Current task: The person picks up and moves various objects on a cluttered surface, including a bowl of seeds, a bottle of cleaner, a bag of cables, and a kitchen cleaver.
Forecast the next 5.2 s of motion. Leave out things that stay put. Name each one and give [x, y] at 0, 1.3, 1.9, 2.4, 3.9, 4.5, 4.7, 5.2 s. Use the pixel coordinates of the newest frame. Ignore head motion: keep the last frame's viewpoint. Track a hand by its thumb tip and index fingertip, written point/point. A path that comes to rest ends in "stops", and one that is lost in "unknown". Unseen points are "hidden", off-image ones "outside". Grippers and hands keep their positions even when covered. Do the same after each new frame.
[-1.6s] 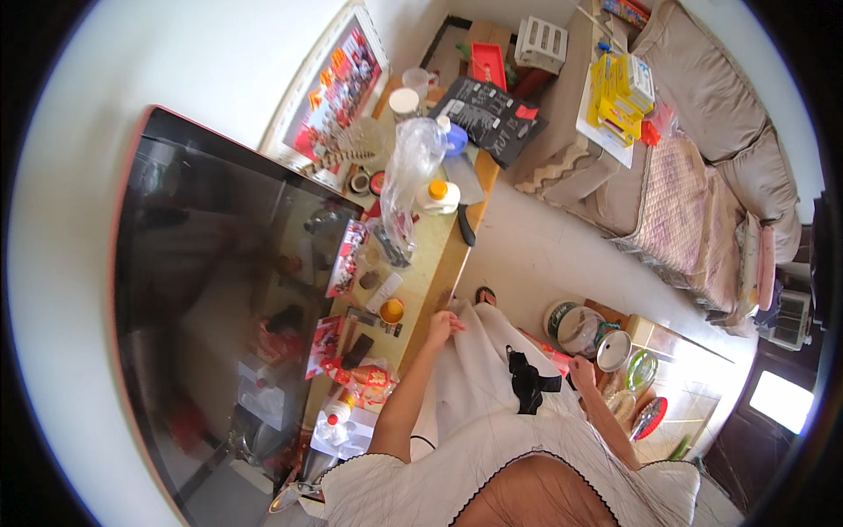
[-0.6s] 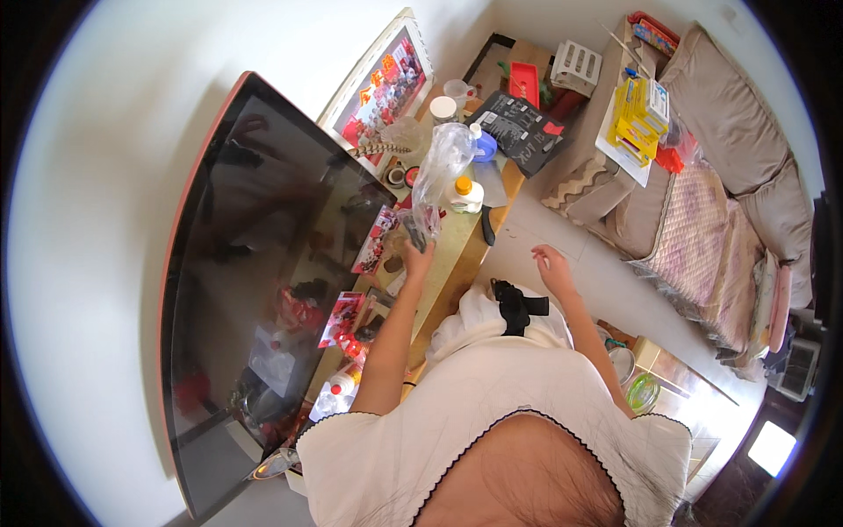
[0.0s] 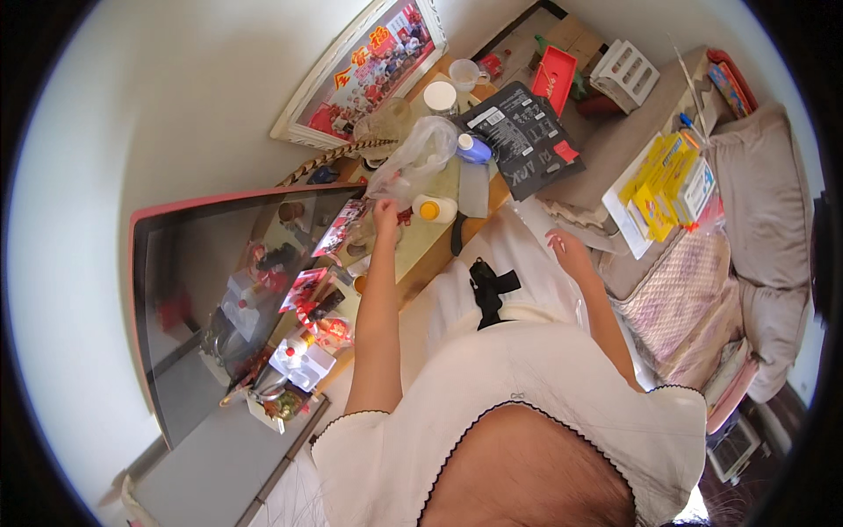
clear plastic bag: [414, 158] [405, 208] [452, 242] [457, 161] [455, 226] [426, 239] [417, 262] [297, 377]
left hand: [397, 192]/[395, 195] [331, 234]/[345, 218] [325, 277]/[323, 257] [394, 225]/[393, 211] [437, 237]/[432, 233] [405, 266]/[400, 248] [342, 286]/[338, 277] [271, 427]/[273, 424]
right hand: [556, 239]/[551, 237] [502, 172]/[494, 155] [514, 150]/[506, 131] [574, 145]/[564, 122] [495, 224]/[503, 229] [460, 255]/[455, 241] [476, 249]/[473, 240] [501, 252]/[500, 249]

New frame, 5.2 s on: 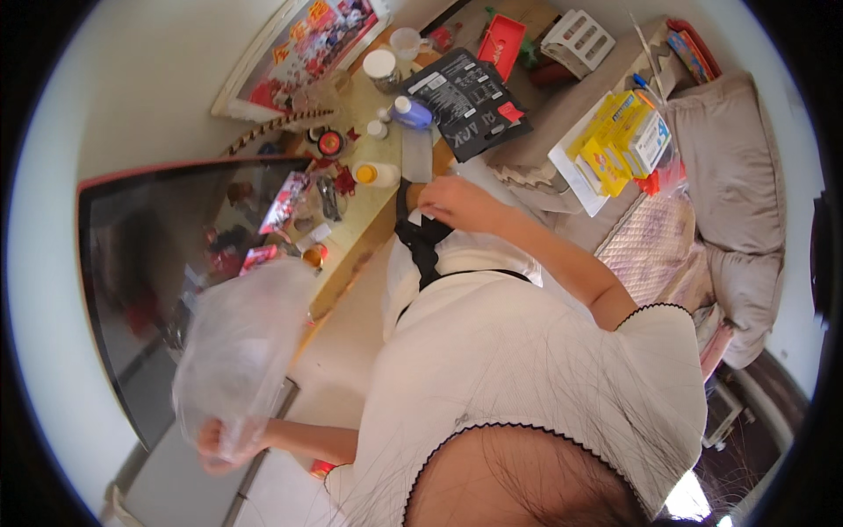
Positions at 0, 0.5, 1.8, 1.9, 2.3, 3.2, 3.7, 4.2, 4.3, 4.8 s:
clear plastic bag: [240, 356] [406, 375] [454, 353] [452, 354] [449, 354] [419, 364] [381, 344] [322, 270] [308, 278] [267, 363]
blue bottle with white cap: [412, 113] [412, 113] [420, 167] [417, 189] [369, 256] [344, 254] stops
white avocado cleaner jug with yellow cap: [377, 175] [377, 175] [377, 175] [377, 175] [377, 175] [377, 175] [375, 180] [306, 235] [272, 256] [213, 376]
left hand: [226, 412]/[227, 409] [384, 360]/[386, 358] [467, 363]/[465, 362] [467, 362]/[464, 361] [463, 364]/[461, 361] [443, 374]/[441, 371] [415, 342]/[411, 329] [354, 279]/[368, 225] [340, 309]/[355, 229] [308, 413]/[282, 289]
right hand: [433, 211]/[432, 208] [445, 162]/[446, 158] [439, 158]/[429, 143] [441, 176]/[430, 160] [389, 251]/[376, 243] [345, 196]/[327, 184] [376, 173]/[369, 155] [169, 206]/[171, 168] [85, 219]/[111, 141] unknown

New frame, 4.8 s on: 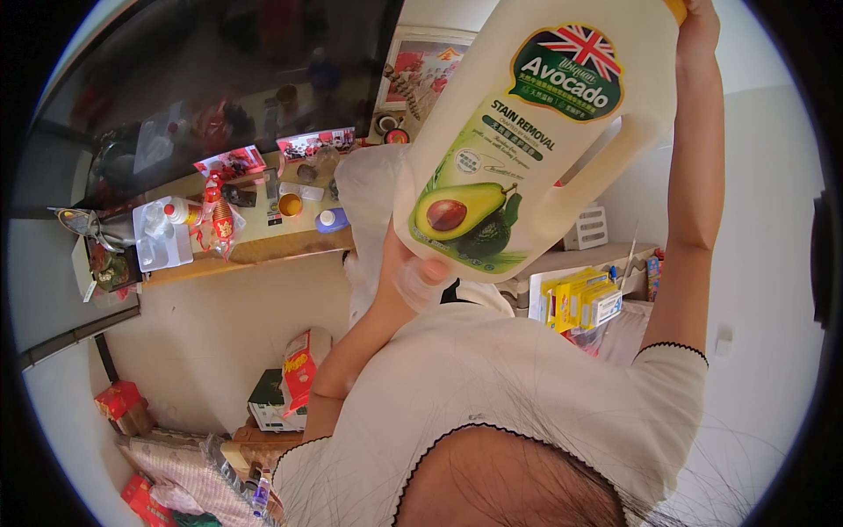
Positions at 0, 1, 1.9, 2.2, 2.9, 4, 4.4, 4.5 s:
clear plastic bag: [369, 198] [370, 179] [364, 187] [400, 225] [316, 296] [318, 318] [335, 312] [335, 305]
white avocado cleaner jug with yellow cap: [533, 132] [553, 128] [547, 142] [516, 175] [378, 196] [369, 207] stops
left hand: [434, 270]/[449, 165] [438, 301]/[424, 193] [435, 254]/[425, 207] [438, 264]/[439, 237] [347, 325]/[349, 316] [352, 357]/[354, 343] [366, 352]/[370, 336] [368, 344]/[373, 330]

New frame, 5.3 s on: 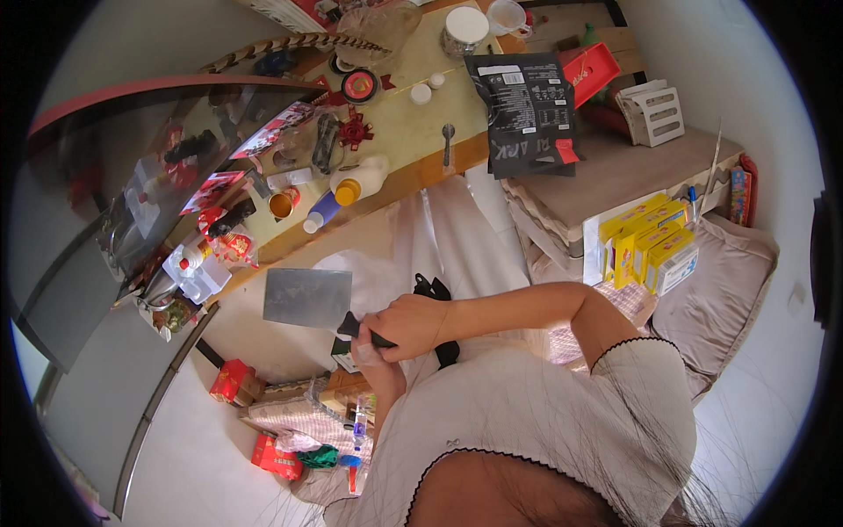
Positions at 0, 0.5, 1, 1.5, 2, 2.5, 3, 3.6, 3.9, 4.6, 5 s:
clear plastic bag: [369, 283] [379, 312] [378, 308] [377, 308] [381, 302] [378, 299] [383, 293] [384, 291] [377, 281] [370, 288] [374, 292]
cleaver with black handle: [319, 303] [343, 327] [342, 318] [339, 314] [344, 309] [348, 302] [349, 292] [345, 297] [332, 293] [329, 313] [332, 313]
black food pouch: [527, 113] [527, 113] [527, 113] [527, 113] [527, 113] [527, 113] [527, 113] [536, 105] [593, 83] outside outside
tiny white bottle: [436, 82] [436, 82] [436, 82] [436, 82] [415, 84] stops
small gray spoon: [448, 142] [448, 142] [448, 142] [448, 142] [448, 142] [433, 143] [417, 139] stops
left hand: [358, 325]/[374, 319] [353, 351]/[361, 353] [355, 347]/[362, 351] [353, 344]/[359, 344] [358, 342]/[364, 345] [360, 338]/[364, 343] [362, 326]/[366, 332] [357, 319]/[362, 323] [348, 310]/[352, 310] [345, 326]/[353, 322] [349, 325]/[356, 324]
right hand: [386, 349]/[383, 327] [420, 104]/[413, 86] [392, 126]/[384, 113] [421, 92]/[419, 66] [427, 90]/[422, 74] [435, 164]/[440, 157] [535, 174]/[531, 182] [573, 137]/[571, 141] [633, 66]/[631, 72] outside outside

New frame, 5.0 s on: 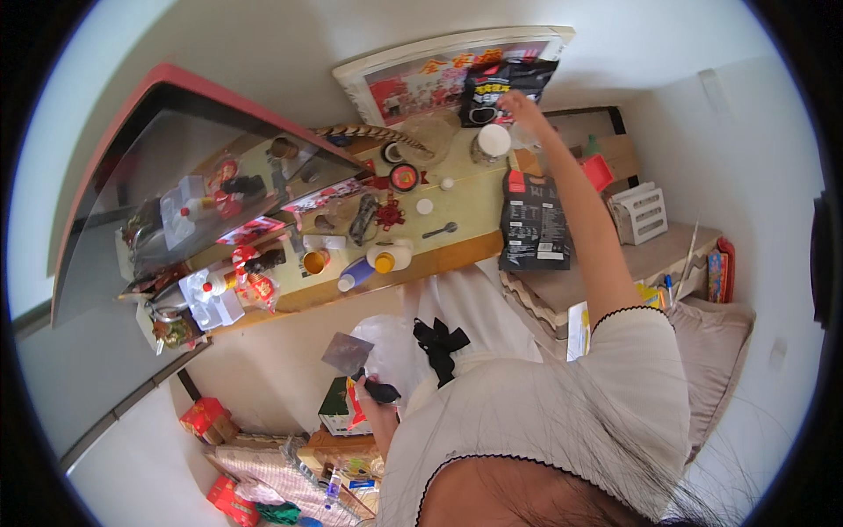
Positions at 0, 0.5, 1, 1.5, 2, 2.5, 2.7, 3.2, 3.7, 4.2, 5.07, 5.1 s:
clear plastic bag: [387, 349] [387, 343] [383, 354] [391, 355] [402, 357] [405, 340] [402, 339] [422, 327] [378, 358] [388, 367] [397, 355] [397, 355]
cleaver with black handle: [349, 358] [350, 346] [350, 357] [356, 355] [368, 357] [367, 334] [367, 333] [390, 317] [361, 327] [350, 337] [371, 319] [371, 318]
black food pouch: [533, 224] [533, 224] [563, 215] [542, 223] [548, 205] [571, 238] [560, 251] [499, 249] [447, 317] [431, 332] [430, 305] [431, 305]
glass jar with white lid: [491, 145] [491, 145] [491, 145] [491, 145] [491, 145] [491, 145] [491, 145] [491, 145] [491, 145] [491, 145] [467, 192] [467, 193]
left hand: [360, 373]/[366, 374] [355, 366]/[359, 369] [355, 378]/[356, 381] [361, 378]/[364, 383] [374, 385]/[375, 386] [373, 365]/[374, 369] [373, 363]/[374, 366] [407, 357]/[404, 354] [405, 354]/[410, 347] [408, 373]/[404, 371] [439, 367]/[422, 366] [439, 367]/[422, 366]
right hand: [508, 99]/[507, 102] [532, 260]/[529, 267] [527, 253]/[524, 256] [489, 274]/[488, 282] [535, 201]/[538, 197] [509, 295]/[513, 293] [512, 292]/[518, 293] [477, 288]/[482, 285] [433, 367]/[409, 348] [481, 198]/[477, 181] [467, 201]/[465, 171] [466, 203]/[463, 173]

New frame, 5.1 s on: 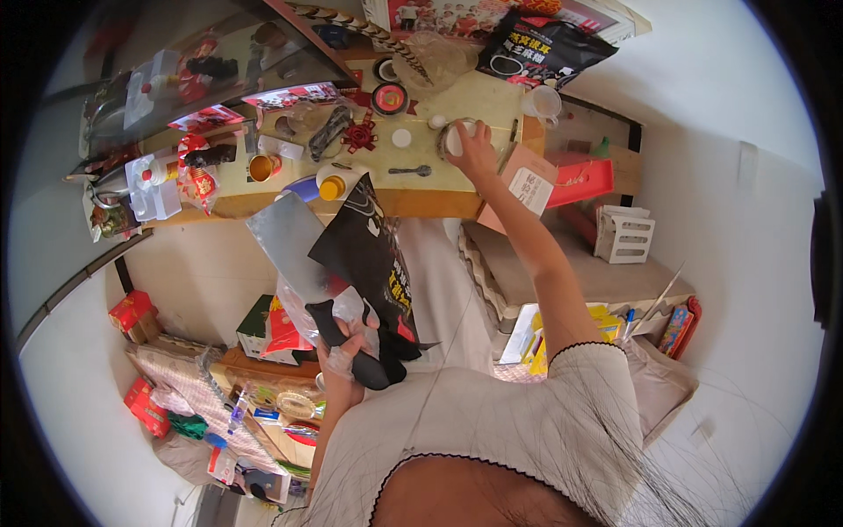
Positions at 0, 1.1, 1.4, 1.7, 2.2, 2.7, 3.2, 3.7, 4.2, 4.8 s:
clear plastic bag: [316, 310] [321, 305] [317, 295] [312, 280] [279, 245] [342, 245] [308, 289] [344, 275] [367, 260] [386, 257]
cleaver with black handle: [296, 257] [310, 246] [317, 237] [324, 215] [326, 173] [212, 159] [196, 280] [231, 292] [256, 271] [287, 246]
black food pouch: [369, 263] [380, 261] [389, 259] [395, 243] [408, 256] [530, 220] [604, 118] [531, 75] [541, 62] [520, 70]
left hand: [361, 337]/[342, 329] [361, 338]/[343, 328] [370, 323]/[352, 312] [381, 295]/[366, 286] [374, 294]/[366, 268] [293, 297]/[274, 272] [270, 347]/[255, 335] [308, 359]/[293, 339] [329, 341]/[307, 326] [339, 331]/[326, 313]
right hand: [450, 151]/[459, 118] [491, 141]/[493, 136] [445, 236]/[447, 224] [397, 325]/[413, 303] [407, 269]/[428, 260] [612, 206]/[606, 213] [646, 105]/[640, 106] [572, 57]/[565, 56] [563, 36]/[564, 22] [542, 41]/[539, 34]

